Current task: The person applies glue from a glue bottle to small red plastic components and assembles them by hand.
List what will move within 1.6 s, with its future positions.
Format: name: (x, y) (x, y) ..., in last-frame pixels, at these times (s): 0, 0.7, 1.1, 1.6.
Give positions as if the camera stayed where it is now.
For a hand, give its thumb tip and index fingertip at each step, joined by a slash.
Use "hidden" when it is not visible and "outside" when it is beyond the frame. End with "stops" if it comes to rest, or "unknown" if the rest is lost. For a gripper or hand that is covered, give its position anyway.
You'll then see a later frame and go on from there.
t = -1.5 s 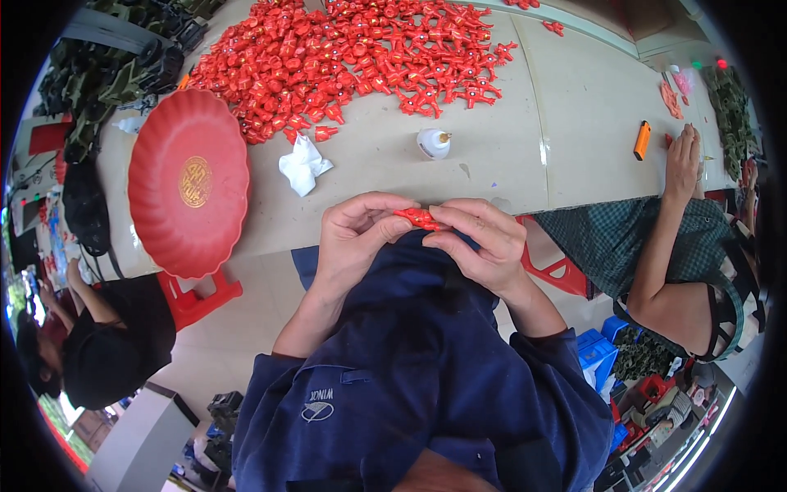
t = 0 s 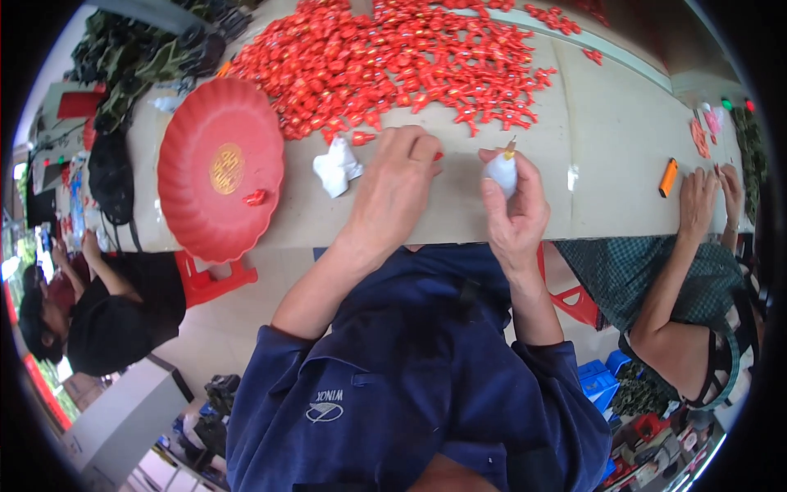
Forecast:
white glue bottle with yellow nozzle: (500, 173) (512, 237) (506, 237) (499, 237)
small red plastic figure body: (438, 156) (415, 208) (422, 207) (423, 205)
left hand: (434, 166)/(437, 144) (403, 208)/(419, 172) (404, 202)/(433, 175) (405, 202)/(429, 172)
right hand: (485, 181)/(499, 153) (485, 249)/(503, 209) (478, 251)/(498, 210) (473, 247)/(491, 209)

